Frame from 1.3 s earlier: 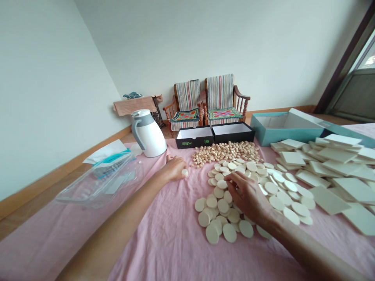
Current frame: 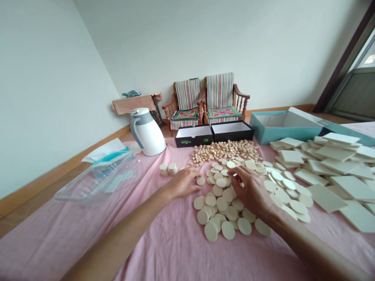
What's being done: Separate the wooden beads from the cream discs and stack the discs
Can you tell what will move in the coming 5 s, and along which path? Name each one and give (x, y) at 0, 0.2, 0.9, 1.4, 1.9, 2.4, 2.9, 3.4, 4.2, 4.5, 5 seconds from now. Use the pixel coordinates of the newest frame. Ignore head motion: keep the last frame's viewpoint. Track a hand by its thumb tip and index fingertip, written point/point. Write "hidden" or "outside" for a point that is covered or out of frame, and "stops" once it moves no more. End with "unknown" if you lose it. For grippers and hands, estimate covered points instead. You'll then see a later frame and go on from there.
cream disc: (201, 180) (201, 182) (171, 192) (173, 192) (178, 192) (182, 168) (183, 169) (183, 170) hidden hidden hidden
cream disc: hidden hidden hidden hidden hidden hidden hidden (216, 175) (181, 168) stops
left hand: (201, 187)/(203, 181) (202, 186)/(206, 185) (177, 171)/(180, 172) (174, 193)/(182, 192) (179, 195)/(184, 191) (185, 171)/(183, 167) (209, 179)/(210, 172) (215, 181)/(224, 177) (183, 170)/(182, 168) (195, 170)/(195, 164) (208, 176)/(213, 174)

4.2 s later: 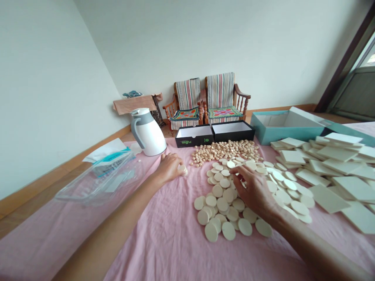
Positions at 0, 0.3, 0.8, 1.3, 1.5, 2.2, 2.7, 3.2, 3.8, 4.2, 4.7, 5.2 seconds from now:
cream disc: (210, 173) (210, 173) (210, 173) (182, 163) (181, 166) (182, 167) (182, 167) (182, 167) hidden hidden hidden hidden
cream disc: hidden hidden hidden (213, 181) (213, 181) (212, 181) (202, 180) (199, 184) (182, 166) (182, 167) hidden hidden
cream disc: hidden hidden hidden hidden hidden hidden (216, 179) (216, 179) (216, 179) (215, 179) (202, 169) (181, 164)
left hand: (183, 171)/(182, 168) (195, 171)/(195, 165) (208, 176)/(213, 174) (181, 166)/(185, 162) (181, 170)/(182, 165) (213, 185)/(216, 180) (205, 184)/(202, 181) (199, 185)/(202, 182) (187, 167)/(185, 162) (213, 183)/(221, 178) (204, 173)/(208, 166) (176, 167)/(186, 163)

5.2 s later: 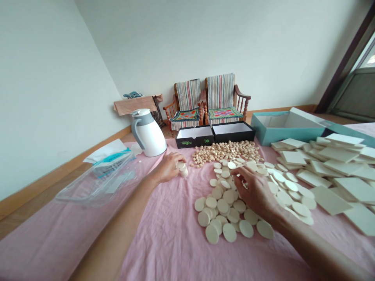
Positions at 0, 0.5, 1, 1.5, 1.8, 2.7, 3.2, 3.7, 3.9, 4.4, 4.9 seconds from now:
cream disc: hidden hidden hidden hidden hidden (189, 196) (161, 185) stops
cream disc: hidden hidden hidden hidden hidden hidden hidden hidden hidden (200, 207) (183, 197)
left hand: (176, 168)/(186, 164) (176, 165)/(188, 160) (190, 197)/(202, 196) (199, 199)/(209, 201) (199, 198)/(209, 201) (187, 202)/(197, 194) (156, 190)/(167, 184) (162, 188)/(165, 184) (166, 188)/(169, 186) (205, 213)/(209, 206) (185, 201)/(189, 195)
right hand: (237, 177)/(232, 177) (237, 177)/(232, 176) (235, 177)/(230, 176) (230, 182)/(223, 181) (230, 182)/(223, 181) (235, 180)/(230, 178) (234, 181)/(229, 178) (229, 183)/(224, 179) (218, 190)/(212, 187) (225, 184)/(220, 181) (225, 184)/(221, 182)

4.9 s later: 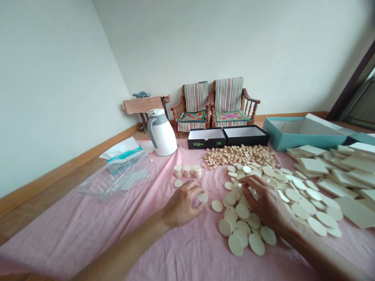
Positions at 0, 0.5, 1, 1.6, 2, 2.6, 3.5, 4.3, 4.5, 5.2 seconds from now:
cream disc: (202, 197) (177, 181) (178, 182) (178, 182) hidden hidden hidden hidden hidden hidden
cream disc: (217, 206) (217, 206) (217, 206) (203, 193) (176, 181) (179, 182) (179, 182) hidden hidden hidden
left hand: (202, 202)/(206, 195) (174, 186)/(182, 180) (196, 195)/(203, 192) (200, 197)/(209, 192) (179, 183)/(179, 180) (218, 202)/(222, 196) (176, 181)/(182, 173) (177, 185)/(186, 180) (176, 185)/(184, 180) (219, 230)/(236, 229)
right hand: (244, 187)/(239, 184) (244, 187)/(239, 184) (245, 188)/(239, 185) (245, 187)/(240, 185) (245, 187)/(240, 185) (257, 176)/(256, 170) (254, 179)/(254, 173) stops

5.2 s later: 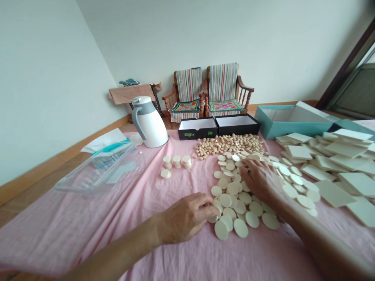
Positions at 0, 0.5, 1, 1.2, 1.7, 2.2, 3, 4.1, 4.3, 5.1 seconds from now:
cream disc: (216, 209) (165, 168) (164, 171) (164, 171) (164, 171) (165, 171) hidden hidden hidden hidden
cream disc: hidden hidden hidden hidden hidden (216, 211) (164, 169) hidden hidden hidden
left hand: (206, 219)/(222, 217) (166, 174)/(169, 167) (163, 178)/(166, 171) (163, 178)/(168, 172) (173, 181)/(177, 175) (212, 218)/(222, 214) (164, 173)/(168, 166) (167, 171)/(171, 161) (161, 171)/(165, 164) (216, 214)/(226, 208)

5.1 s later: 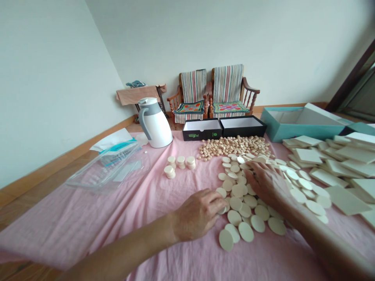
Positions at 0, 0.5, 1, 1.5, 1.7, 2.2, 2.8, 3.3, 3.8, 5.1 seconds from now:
cream disc: (222, 208) (168, 160) (169, 167) (168, 167) (168, 167) (168, 167) (168, 167) (168, 167) (168, 167) hidden
cream disc: (226, 240) (226, 240) (226, 240) (225, 240) (224, 239) (185, 175) (184, 174) (184, 172) hidden hidden
cream disc: hidden hidden hidden hidden hidden hidden hidden hidden (218, 185) (184, 168)
left hand: (221, 216)/(231, 210) (173, 165)/(174, 159) (172, 170)/(168, 168) (222, 242)/(233, 229) (226, 250)/(241, 239) (183, 178)/(187, 178) (189, 178)/(196, 175) (223, 196)/(232, 195) unknown

